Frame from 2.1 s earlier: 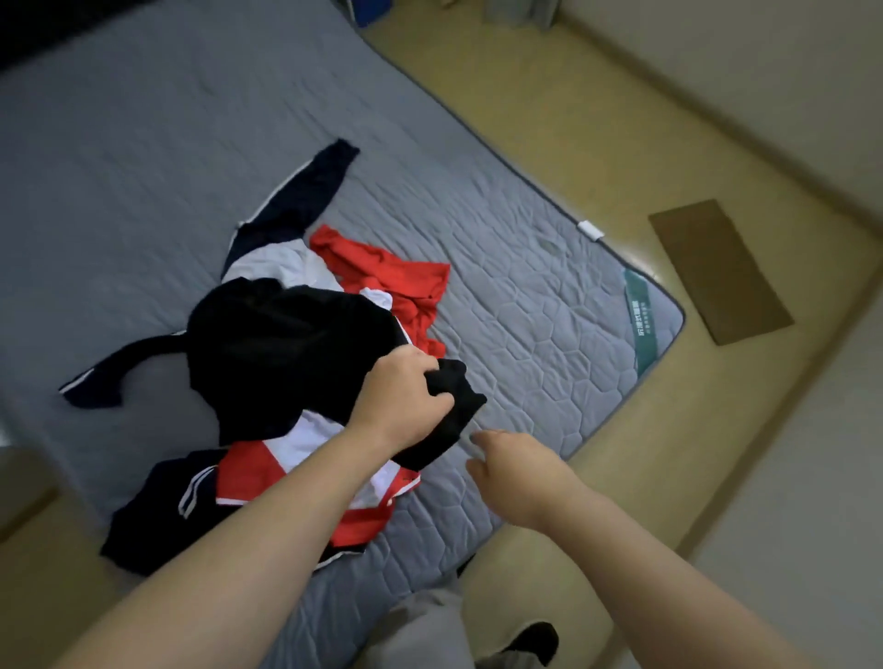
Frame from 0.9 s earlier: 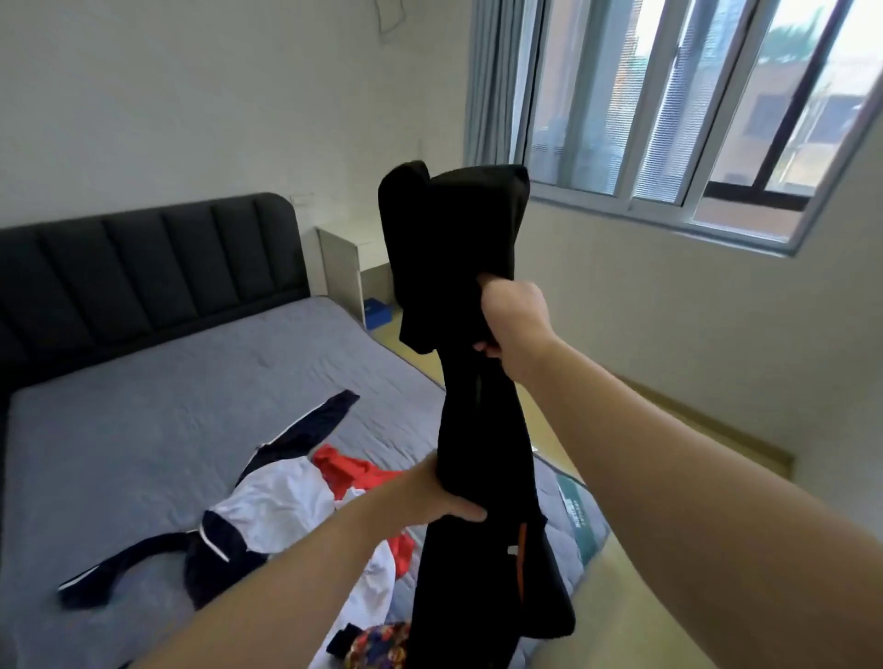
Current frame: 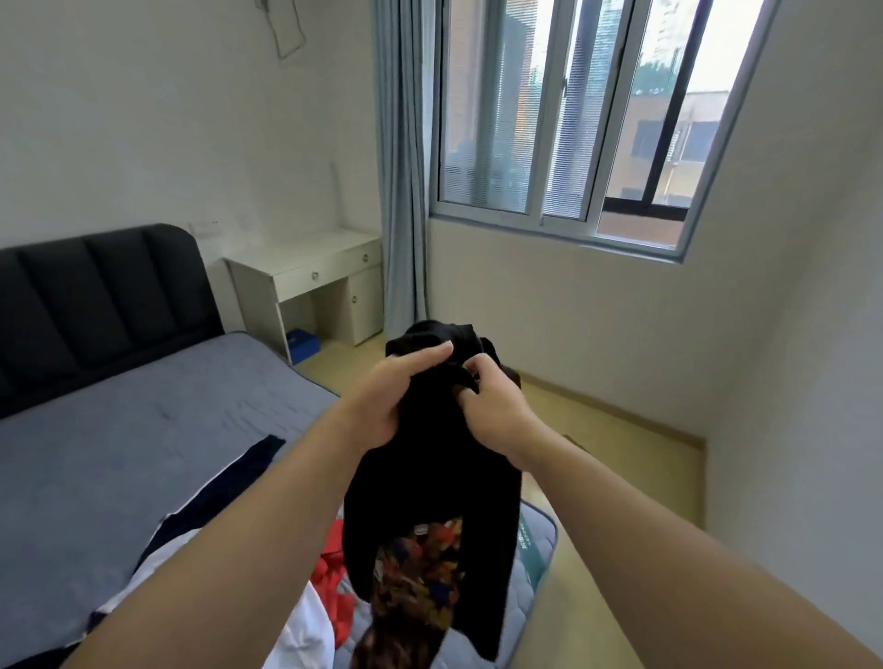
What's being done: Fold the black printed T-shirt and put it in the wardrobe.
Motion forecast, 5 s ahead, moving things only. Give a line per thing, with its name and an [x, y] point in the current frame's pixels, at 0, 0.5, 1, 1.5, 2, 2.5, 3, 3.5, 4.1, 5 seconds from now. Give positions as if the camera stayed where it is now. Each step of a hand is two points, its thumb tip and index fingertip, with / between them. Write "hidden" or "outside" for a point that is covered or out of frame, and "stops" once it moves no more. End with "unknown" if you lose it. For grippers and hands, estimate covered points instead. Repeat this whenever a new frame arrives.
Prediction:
black shirt with teddy bear print: [435, 476] [469, 428] [517, 350] [535, 319] [496, 321] [489, 308] [472, 329] [487, 363] [367, 310] [376, 444]
left hand: [453, 349]/[461, 363] [422, 310]/[431, 323] [491, 255]/[498, 265] [484, 258]/[478, 259] [461, 283]/[449, 276] [403, 241]/[403, 243] [423, 274]/[396, 253] [398, 386]/[369, 395] [261, 272]/[256, 276] [383, 548]/[384, 540]
right hand: [458, 385]/[455, 376] [487, 322]/[488, 319] [529, 368]/[521, 341] [530, 269]/[539, 272] [492, 273]/[494, 269] [496, 276]/[485, 274] [470, 281]/[462, 283] [508, 311]/[479, 317] [384, 237]/[375, 228] [442, 425]/[425, 429]

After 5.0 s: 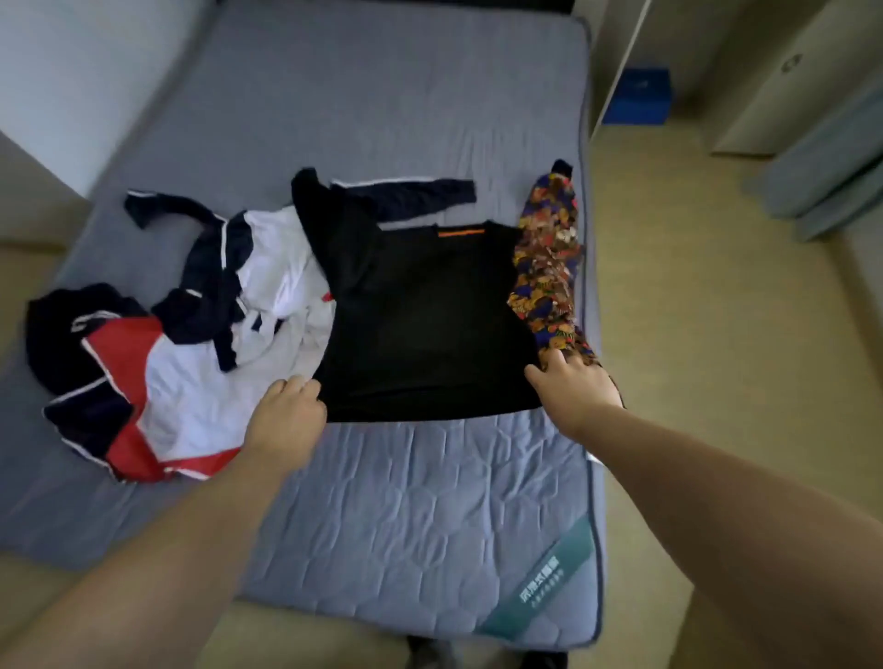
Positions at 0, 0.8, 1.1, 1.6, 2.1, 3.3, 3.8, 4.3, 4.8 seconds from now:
black shirt with teddy bear print: [435, 317] [433, 441] [429, 461] [433, 459] [443, 428] [493, 354] [489, 379] [472, 389] [485, 375]
left hand: [290, 443]/[301, 435] [312, 603]/[317, 607] [314, 638]/[317, 641] [416, 593]/[414, 577] [461, 513]/[461, 501] [559, 336]/[539, 332] [608, 387]/[594, 369] [596, 393]/[574, 384] [572, 407]/[557, 377]
right hand: [567, 399]/[538, 373] [534, 604]/[520, 596] [531, 646]/[511, 625] [565, 595]/[577, 569] [571, 512]/[586, 511] [610, 322]/[619, 323] [604, 326]/[617, 338] [608, 377]/[623, 382] [628, 351]/[609, 358]

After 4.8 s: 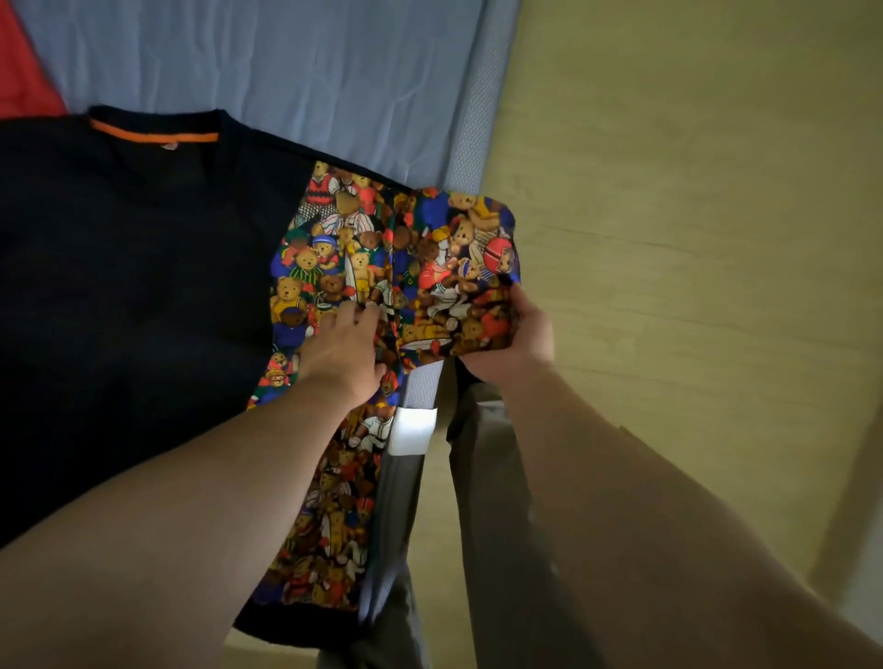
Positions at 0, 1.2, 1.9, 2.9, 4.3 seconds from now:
black shirt with teddy bear print: [166, 338] [166, 387] [166, 388] [176, 372] [168, 392]
left hand: [386, 366]/[375, 305] [57, 360]/[117, 370] [67, 460]/[48, 424] [90, 428]/[66, 399] [69, 405]/[39, 379]
right hand: [499, 281]/[471, 282] [308, 422]/[249, 374] [266, 429]/[205, 379] [231, 412]/[172, 362] [177, 400]/[112, 337]

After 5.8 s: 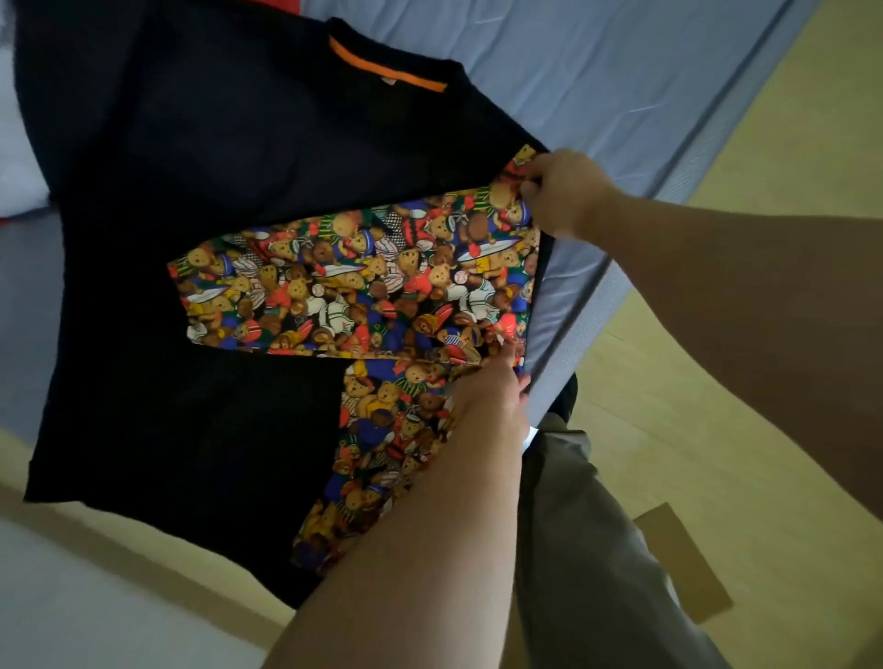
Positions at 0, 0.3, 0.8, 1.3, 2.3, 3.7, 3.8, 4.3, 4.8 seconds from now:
black shirt with teddy bear print: [297, 297] [314, 277] [330, 293] [308, 301] [202, 283] [281, 307] [284, 310] [295, 303] [299, 308]
left hand: [508, 347]/[514, 355] [525, 360]/[521, 374] [286, 266]/[255, 287] [211, 201]/[213, 217] [64, 139]/[34, 125] [229, 321]/[226, 303] [232, 326]/[232, 299] [232, 343]/[260, 331] [281, 305]/[316, 268]
right hand: [529, 177]/[533, 181] [608, 203]/[605, 203] [494, 220]/[481, 165] [350, 159]/[352, 132] [207, 123]/[187, 93] [293, 122]/[323, 150] [308, 129]/[312, 173] [323, 312]/[353, 336] [362, 406]/[387, 368]

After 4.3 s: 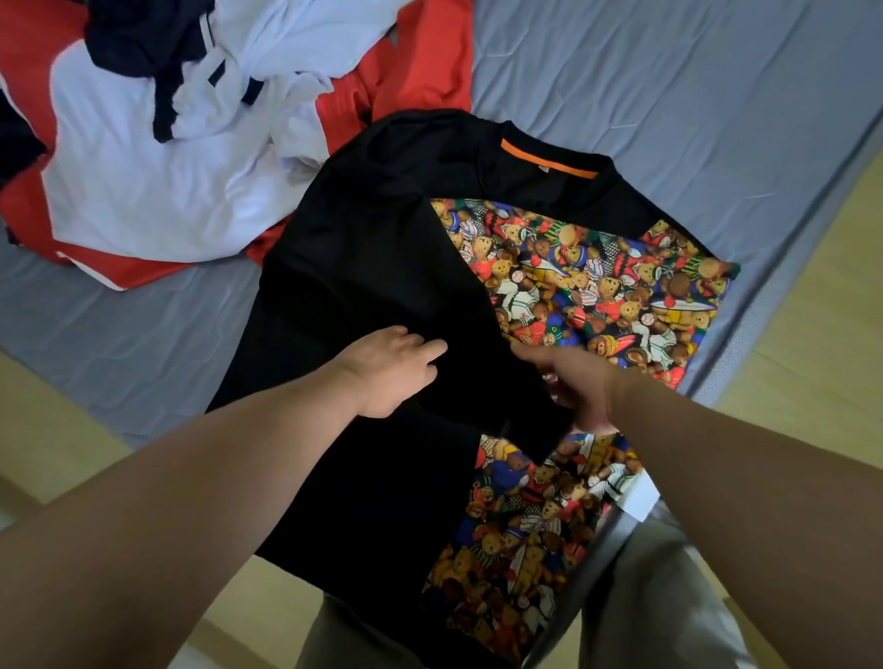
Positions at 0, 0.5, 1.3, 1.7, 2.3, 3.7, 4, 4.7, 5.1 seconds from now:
black shirt with teddy bear print: [462, 345] [460, 350] [466, 346] [473, 339] [481, 346] [466, 336] [466, 337] [442, 386] [377, 467]
left hand: [400, 379]/[418, 371] [449, 346]/[481, 316] [527, 378]/[527, 362] [509, 366]/[517, 350] [534, 263]/[535, 229] [366, 133]/[382, 82] [382, 149]/[394, 106] [304, 186]/[313, 162] [166, 428]/[203, 395]
right hand: [505, 353]/[508, 378] [518, 445]/[526, 411] [561, 429]/[556, 429] [540, 435]/[541, 441] [653, 326]/[667, 328] [656, 260]/[668, 250] [602, 292]/[642, 228] [613, 335]/[626, 324] [520, 565]/[520, 531]

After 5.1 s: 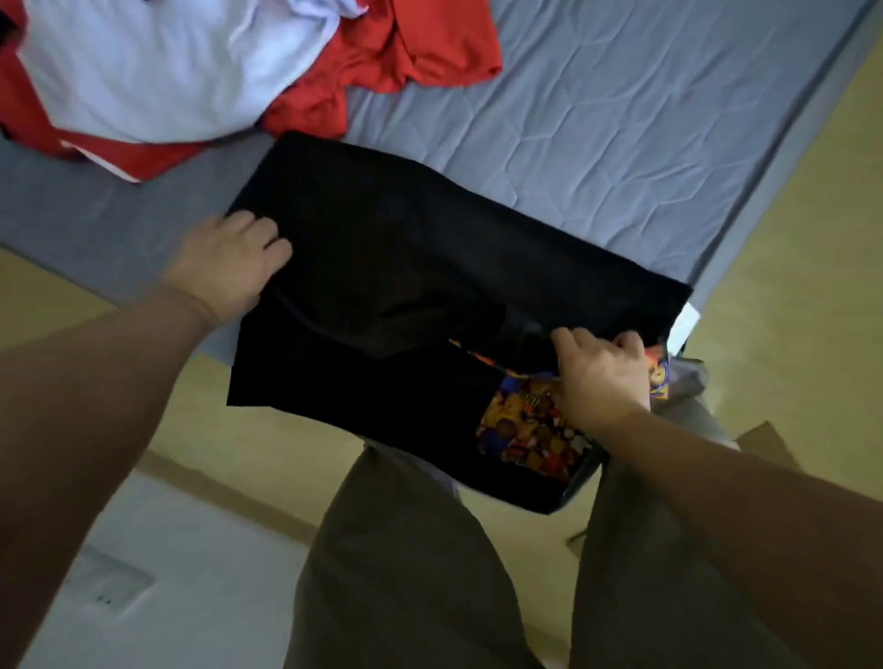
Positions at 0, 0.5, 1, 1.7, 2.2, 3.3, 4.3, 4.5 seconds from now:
black shirt with teddy bear print: [435, 310] [425, 339] [431, 363] [443, 327] [448, 325] [489, 345] [405, 333] [397, 325]
left hand: [228, 291]/[258, 256] [226, 373]/[258, 358] [267, 331]/[286, 311] [312, 181]/[318, 173] [303, 189]/[278, 149] [499, 357]/[468, 319] [365, 269]/[361, 255] [324, 234]/[321, 244]
right hand: [572, 386]/[571, 357] [528, 450]/[519, 421] [526, 439]/[527, 406] [613, 301]/[625, 280] [607, 294]/[602, 301] [626, 370]/[616, 378] [313, 358]/[335, 322] [300, 353]/[323, 333]

